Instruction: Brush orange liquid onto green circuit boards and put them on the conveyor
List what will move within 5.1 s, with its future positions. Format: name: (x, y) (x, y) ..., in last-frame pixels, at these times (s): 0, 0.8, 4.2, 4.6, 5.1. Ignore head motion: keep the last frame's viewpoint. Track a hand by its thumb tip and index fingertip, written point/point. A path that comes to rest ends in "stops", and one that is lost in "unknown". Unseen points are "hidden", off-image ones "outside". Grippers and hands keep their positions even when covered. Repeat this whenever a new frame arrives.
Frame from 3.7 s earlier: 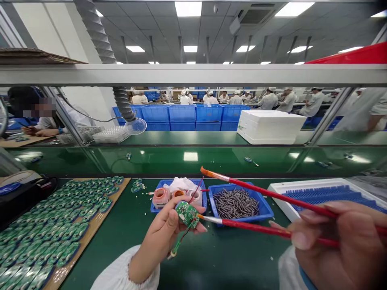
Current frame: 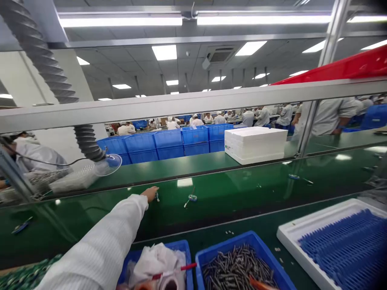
green circuit board: (157, 196) (44, 237) (145, 213) stops
green circuit board: (21, 227) (21, 227) (105, 210) (115, 198) (127, 215)
left hand: (167, 193)/(168, 188) (45, 230)/(59, 229) (119, 204)/(117, 202) (116, 191)/(113, 189) (111, 224)/(118, 208)

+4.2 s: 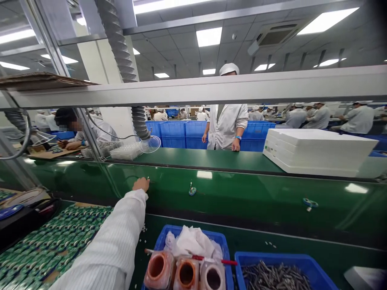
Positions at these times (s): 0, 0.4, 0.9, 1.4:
green circuit board: (147, 180) (154, 173) (170, 198) hidden
left hand: (160, 179)/(157, 176) (159, 167)/(156, 164) (170, 196)/(174, 184) unknown

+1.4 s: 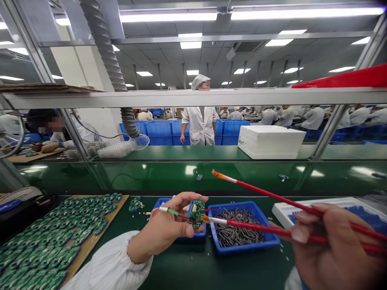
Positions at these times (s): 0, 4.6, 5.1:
green circuit board: (196, 213) (287, 178) (287, 178)
pair of red-handled brushes: (287, 216) (220, 217) (225, 220)
right hand: (327, 214)/(314, 210) (221, 228)/(216, 223) (240, 222)/(240, 213)

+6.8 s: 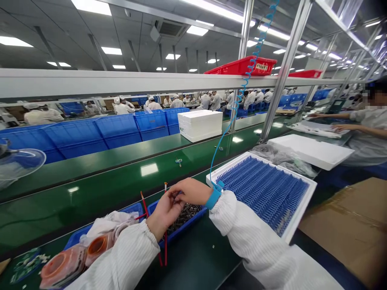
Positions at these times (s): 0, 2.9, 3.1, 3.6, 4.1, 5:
handful of metal springs: (174, 199) hidden (230, 252) (226, 245) (230, 238) (232, 240)
small metal spring: hidden (279, 218) (277, 204) (270, 204) (264, 208) (257, 211)
right hand: (169, 200)/(167, 194) (275, 219)/(273, 220) (277, 203)/(277, 201) (264, 203)/(267, 197) (262, 207)/(263, 205) (256, 209)/(257, 209)

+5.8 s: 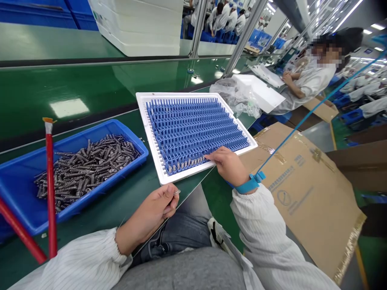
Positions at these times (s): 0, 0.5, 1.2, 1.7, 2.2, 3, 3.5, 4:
handful of metal springs: (175, 194) (174, 195) (174, 195) (171, 194) (171, 193) (168, 199) (178, 200) (171, 227)
small metal spring: hidden hidden hidden hidden hidden (185, 201) (220, 151) (214, 154)
left hand: (178, 182)/(175, 201) (179, 184)/(174, 202) (178, 185)/(173, 203) (177, 182)/(170, 202) (177, 183)/(171, 200) (184, 191)/(172, 211) (189, 185)/(190, 201) (182, 211)/(196, 211)
right hand: (203, 160)/(204, 157) (204, 157)/(206, 154) (215, 161)/(210, 157) (178, 253)/(183, 250) (186, 212)/(188, 207) (183, 216)/(184, 203) (219, 154)/(218, 151) (217, 155)/(216, 153)

